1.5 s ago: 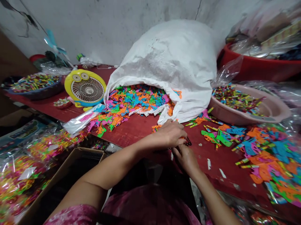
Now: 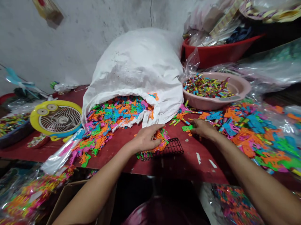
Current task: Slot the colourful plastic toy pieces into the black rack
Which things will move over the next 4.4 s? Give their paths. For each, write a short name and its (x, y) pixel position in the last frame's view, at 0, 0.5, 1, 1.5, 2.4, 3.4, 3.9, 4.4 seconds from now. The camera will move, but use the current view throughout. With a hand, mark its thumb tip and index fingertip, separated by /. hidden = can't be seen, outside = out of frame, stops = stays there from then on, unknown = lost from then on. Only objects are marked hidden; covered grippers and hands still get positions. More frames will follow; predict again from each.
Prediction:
black plastic grid rack: (163, 149) (161, 149) (162, 150) (161, 150) (165, 152) (168, 151) (162, 152) (156, 149)
green plastic toy gun: (188, 129) (178, 139) (176, 139) (172, 136) (166, 142) hidden hidden hidden
green and orange toy gun pair: hidden hidden hidden (180, 119) (177, 124) (173, 133) (177, 137) (171, 140)
left hand: (159, 140)/(164, 126) (166, 139)/(167, 126) (162, 138)/(164, 135) (161, 138)/(164, 136) (161, 139)/(161, 137) (163, 137)/(162, 136) stops
right hand: (193, 130)/(192, 127) (181, 139)/(179, 138) (179, 140)/(177, 141) (170, 141)/(169, 140) (175, 130)/(173, 129) (167, 140)/(167, 143) (175, 143)/(167, 144) (168, 144)/(164, 146)

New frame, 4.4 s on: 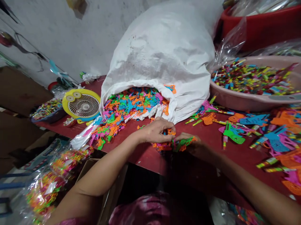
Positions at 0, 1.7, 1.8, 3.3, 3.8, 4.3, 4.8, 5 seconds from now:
black plastic grid rack: (166, 149) (165, 153) (165, 153) (166, 157) (166, 159) (166, 156) stops
green and orange toy gun pair: (184, 143) (181, 141) (180, 144) (180, 139) (179, 141) (178, 142) stops
right hand: (180, 146)/(176, 146) (178, 143)/(175, 147) (177, 144)/(175, 148) (175, 144)/(184, 149) unknown

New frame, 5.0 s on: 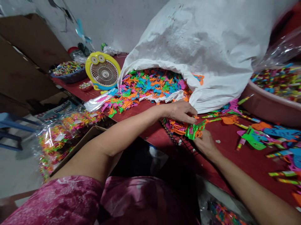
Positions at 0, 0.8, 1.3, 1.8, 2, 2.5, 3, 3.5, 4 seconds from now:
black plastic grid rack: (179, 136) (191, 139) (191, 137) (185, 131) (185, 131) (183, 130) (181, 132) stops
green and orange toy gun pair: (196, 129) (194, 124) (194, 122) hidden hidden hidden hidden hidden hidden
orange and green toy gun pair: hidden hidden (215, 109) (215, 116) (216, 119) (215, 121) (216, 130) (199, 130) hidden
left hand: (194, 121)/(188, 123) (200, 117)/(190, 118) (199, 113)/(189, 113) (194, 107)/(187, 101) (191, 111)/(193, 102) (187, 111)/(192, 104) (186, 109)/(190, 103) (186, 110)/(190, 104) (207, 126)/(201, 126)

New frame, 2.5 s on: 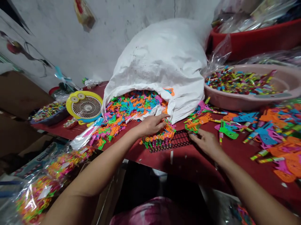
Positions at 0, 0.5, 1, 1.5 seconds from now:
orange and green toy gun pair: (193, 125) (195, 133) (182, 137) hidden
left hand: (166, 124)/(169, 116) (165, 123)/(167, 116) (165, 123)/(167, 116) (184, 134)/(181, 135)
right hand: (191, 135)/(195, 140) (184, 143)/(191, 152) (178, 145)/(187, 151) (177, 144)/(177, 145)

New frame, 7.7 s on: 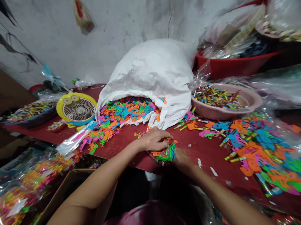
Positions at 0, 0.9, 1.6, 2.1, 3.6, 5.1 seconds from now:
black plastic grid rack: (162, 159) (166, 151) (167, 152) (163, 153) (162, 153) (170, 148)
pink and orange toy gun pair: hidden hidden (207, 144) (189, 144) hidden hidden
left hand: (170, 144)/(175, 140) (170, 130)/(166, 128) (170, 133)/(167, 128) (170, 133)/(167, 130) (179, 146)/(177, 146) (177, 135)/(173, 123)

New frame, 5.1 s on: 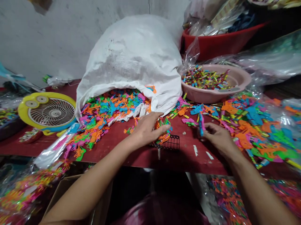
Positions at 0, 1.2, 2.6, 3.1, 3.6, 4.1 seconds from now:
black plastic grid rack: (164, 142) (159, 144) (155, 140) (160, 147) (167, 150) (166, 148)
blue and pink toy gun bunch: (201, 123) (170, 139) (170, 138) (166, 137) stops
left hand: (169, 127)/(165, 114) (159, 127)/(169, 129) (167, 130)/(170, 130) (168, 132)/(168, 131) (168, 131)/(168, 130) (170, 132)/(168, 131)
right hand: (199, 131)/(198, 129) (170, 139)/(168, 142) (169, 139)/(165, 140) (165, 141)/(165, 140) (168, 140)/(171, 141) (166, 138)/(166, 140)

